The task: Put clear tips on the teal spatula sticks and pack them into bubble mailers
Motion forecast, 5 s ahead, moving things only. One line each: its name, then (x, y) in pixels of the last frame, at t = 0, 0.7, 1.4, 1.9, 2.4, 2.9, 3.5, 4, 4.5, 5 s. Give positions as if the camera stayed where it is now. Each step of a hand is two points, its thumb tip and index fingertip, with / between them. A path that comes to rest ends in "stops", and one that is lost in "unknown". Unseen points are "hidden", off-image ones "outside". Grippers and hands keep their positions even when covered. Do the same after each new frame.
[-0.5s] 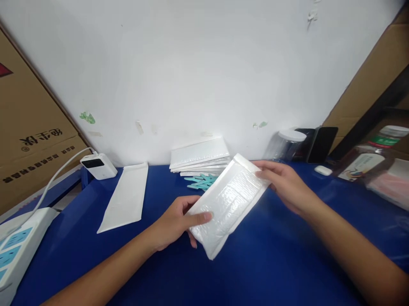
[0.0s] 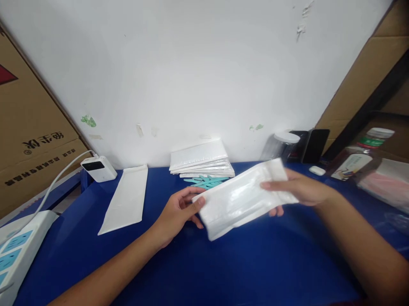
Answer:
white bubble mailer: (243, 199) (267, 180) (272, 183) stops
white bubble mailer: (127, 199) (127, 199) (131, 200) (148, 211) (159, 226) (173, 210) (180, 202) (182, 201) (184, 208) (185, 209)
bunch of teal spatula sticks: (207, 182) (207, 182) (218, 190) (220, 189) (214, 185) (224, 184) (229, 182) (232, 187) (231, 197) (227, 203)
left hand: (208, 198)/(207, 194) (204, 198)/(201, 203) (150, 193)/(130, 170) (164, 220)/(164, 189) (182, 234)/(182, 198) (184, 225)/(188, 196) (192, 216)/(194, 187) (194, 213)/(195, 182) (198, 224)/(202, 193) (199, 226)/(202, 194)
right hand: (263, 185)/(255, 190) (292, 192)/(272, 185) (226, 201)/(223, 196) (235, 197)/(235, 196) (219, 192)/(221, 191) (234, 185)/(231, 190) (238, 182)/(237, 187) (237, 188)/(240, 197) (232, 200)/(230, 196) (232, 203)/(219, 193)

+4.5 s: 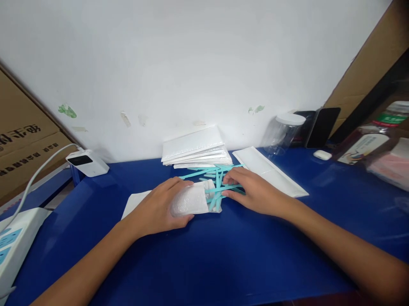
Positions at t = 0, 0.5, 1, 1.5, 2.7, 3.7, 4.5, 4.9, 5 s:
white bubble mailer: (174, 202) (174, 203) (178, 202) (179, 202) (153, 173) (174, 183) stops
bunch of teal spatula sticks: hidden hidden (223, 176) (223, 176) (223, 176) (222, 180) (224, 184) (236, 164) (236, 162)
left hand: (190, 217)/(194, 185) (191, 219)/(194, 186) (195, 218)/(197, 185) (195, 217)/(198, 186) (178, 188)/(147, 154) (173, 195)/(179, 169) stops
right hand: (226, 191)/(225, 187) (226, 193)/(213, 184) (227, 190)/(221, 190) (224, 199)/(213, 184) (234, 200)/(235, 188) (228, 184)/(232, 180) (229, 188)/(237, 192) (245, 174)/(256, 177) (245, 173)/(257, 176)

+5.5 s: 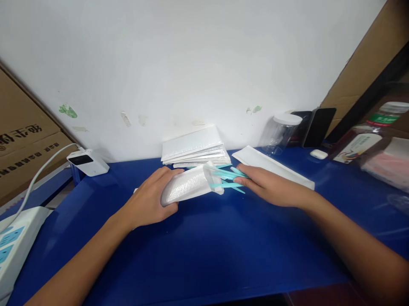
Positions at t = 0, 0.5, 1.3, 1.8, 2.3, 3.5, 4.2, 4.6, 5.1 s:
white bubble mailer: (182, 187) (184, 187) (192, 193) (194, 189) (155, 168) (167, 175) (170, 178) (169, 177) (169, 175)
bunch of teal spatula sticks: (227, 176) (227, 181) (236, 186) (240, 176) hidden hidden hidden hidden hidden
bunch of teal spatula sticks: hidden hidden (207, 170) (207, 170) (207, 170) (197, 177) (210, 176) (211, 177) (203, 177)
left hand: (174, 201)/(185, 173) (176, 201)/(185, 173) (184, 207)/(193, 175) (187, 203)/(191, 172) (176, 184)/(162, 162) (169, 186)/(170, 167) (172, 188)/(174, 168) (170, 187)/(172, 166) (169, 186)/(170, 166)
right hand: (236, 180)/(241, 186) (235, 184)/(244, 194) (237, 179)/(222, 171) (240, 175)/(228, 175) (232, 175)/(230, 174) (209, 176)/(213, 178) (224, 178)/(229, 178) (226, 175)/(231, 177) (206, 184)/(205, 170)

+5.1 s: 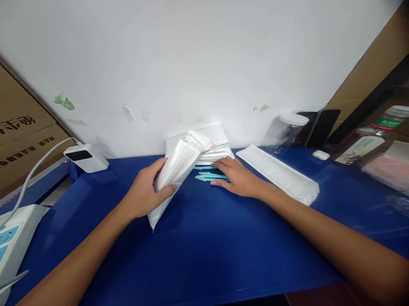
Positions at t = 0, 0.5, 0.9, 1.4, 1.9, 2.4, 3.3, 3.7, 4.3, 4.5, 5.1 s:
white bubble mailer: (176, 173) (178, 176) (178, 176) (190, 182) (198, 193) (156, 163) (196, 166) (194, 182) (209, 220) (207, 227) (203, 234)
bunch of teal spatula sticks: (210, 175) (213, 178) (217, 173) (229, 160) (178, 151) (110, 140) hidden hidden hidden hidden hidden
left hand: (177, 184)/(177, 164) (178, 186)/(180, 165) (180, 187)/(181, 164) (186, 196)/(190, 172) (196, 205)/(199, 176) (184, 180)/(164, 163) (195, 185)/(189, 170) (204, 203)/(205, 187) (214, 220)/(220, 218) (203, 195)/(208, 210) (195, 182)/(194, 167)
right hand: (212, 182)/(211, 168) (219, 181)/(224, 181) (225, 176)/(229, 179) (238, 165)/(241, 168) (232, 178)/(216, 174) (235, 170)/(229, 170) (219, 185)/(220, 189) (217, 199)/(220, 206) (221, 184)/(218, 180) (222, 179)/(213, 172) (220, 182)/(214, 177)

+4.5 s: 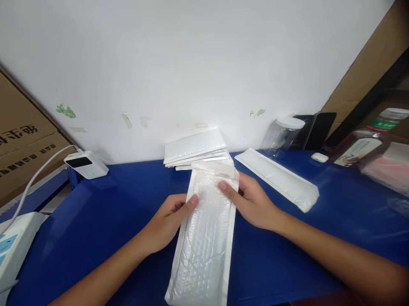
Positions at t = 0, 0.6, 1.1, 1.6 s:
white bubble mailer: (204, 234) (200, 241) (200, 242) (195, 238)
left hand: (201, 200)/(206, 216) (193, 188)/(192, 172) (190, 187)/(194, 183) (188, 184)/(185, 175)
right hand: (219, 184)/(210, 177) (218, 187)/(212, 182) (217, 190)/(213, 181) (228, 178)/(210, 169)

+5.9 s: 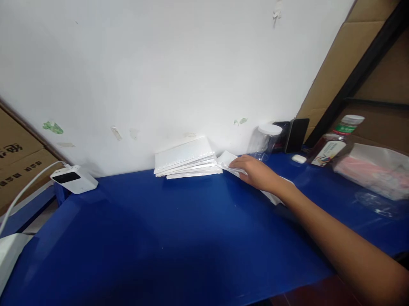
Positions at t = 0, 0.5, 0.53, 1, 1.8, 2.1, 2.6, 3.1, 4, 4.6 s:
right hand: (241, 173)/(227, 170) (240, 172)/(226, 169) (240, 172)/(226, 169) (236, 173)/(226, 169) (218, 191)/(214, 193) stops

